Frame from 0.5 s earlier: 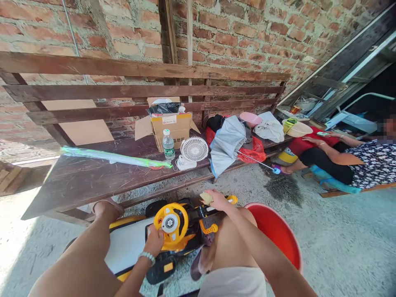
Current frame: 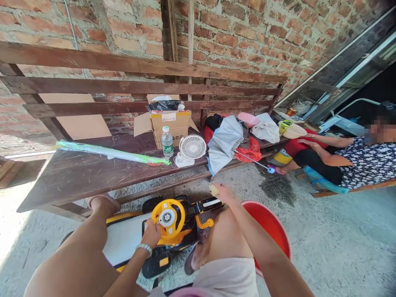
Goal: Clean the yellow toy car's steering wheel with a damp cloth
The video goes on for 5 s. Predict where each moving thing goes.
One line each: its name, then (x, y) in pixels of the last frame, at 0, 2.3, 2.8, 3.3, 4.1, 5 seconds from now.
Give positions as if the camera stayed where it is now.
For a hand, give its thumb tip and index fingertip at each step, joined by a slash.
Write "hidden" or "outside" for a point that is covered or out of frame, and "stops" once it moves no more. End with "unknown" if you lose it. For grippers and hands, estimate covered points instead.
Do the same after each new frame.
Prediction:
pale yellow cloth: (213, 191) hidden hidden (195, 194) (184, 188) (186, 205)

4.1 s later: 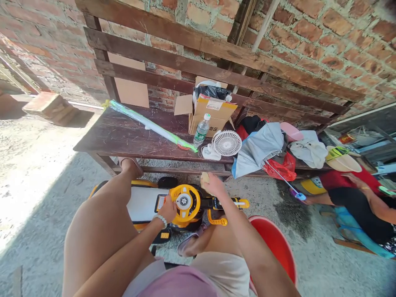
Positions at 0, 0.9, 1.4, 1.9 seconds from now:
pale yellow cloth: (205, 178) (201, 194) (205, 201) (202, 206)
right hand: (207, 184)/(207, 177) (201, 201)/(203, 187) (200, 205)/(204, 195) (199, 207)/(200, 200)

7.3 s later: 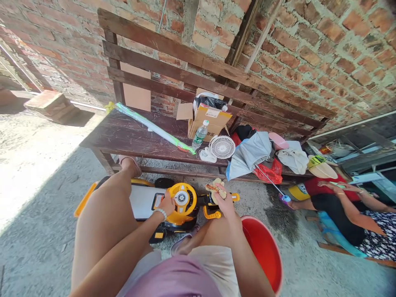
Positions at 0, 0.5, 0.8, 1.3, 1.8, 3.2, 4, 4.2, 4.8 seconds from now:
pale yellow cloth: (217, 189) (200, 192) (211, 176) (218, 188) (207, 193) (197, 217) (184, 224) (183, 224) (198, 210)
right hand: (212, 194)/(211, 186) (201, 195)/(199, 196) (212, 185)/(209, 181) (205, 193)/(203, 191) (196, 205)/(194, 195) (189, 227)/(184, 215) (181, 231)/(176, 214) (184, 227)/(179, 212) (195, 222)/(199, 208)

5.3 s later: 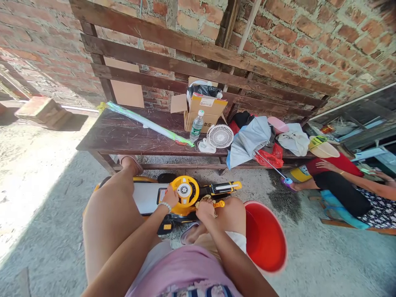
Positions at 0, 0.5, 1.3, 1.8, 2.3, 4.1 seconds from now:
pale yellow cloth: (208, 203) (205, 198) (207, 200) (204, 204) (192, 211) (181, 216)
right hand: (200, 209)/(203, 200) (199, 212)/(203, 198) (202, 205)/(206, 199) (202, 206)/(202, 198) (191, 214)/(190, 207) (182, 218)/(177, 207)

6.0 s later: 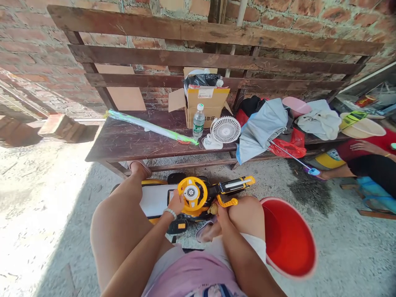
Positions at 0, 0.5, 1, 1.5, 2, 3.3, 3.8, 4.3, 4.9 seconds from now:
pale yellow cloth: hidden (207, 215) (218, 207) (227, 182) (230, 183) (250, 177) (225, 174) (214, 175) (230, 177)

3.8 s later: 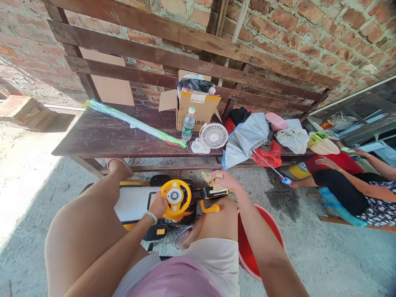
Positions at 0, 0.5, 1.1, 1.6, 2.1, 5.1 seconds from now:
pale yellow cloth: (210, 179) (199, 179) (215, 182) (226, 183) hidden hidden
right hand: (213, 183)/(206, 180) (205, 185)/(201, 183) (192, 194)/(191, 191) (224, 185)/(223, 183) (192, 191)/(191, 189) unknown

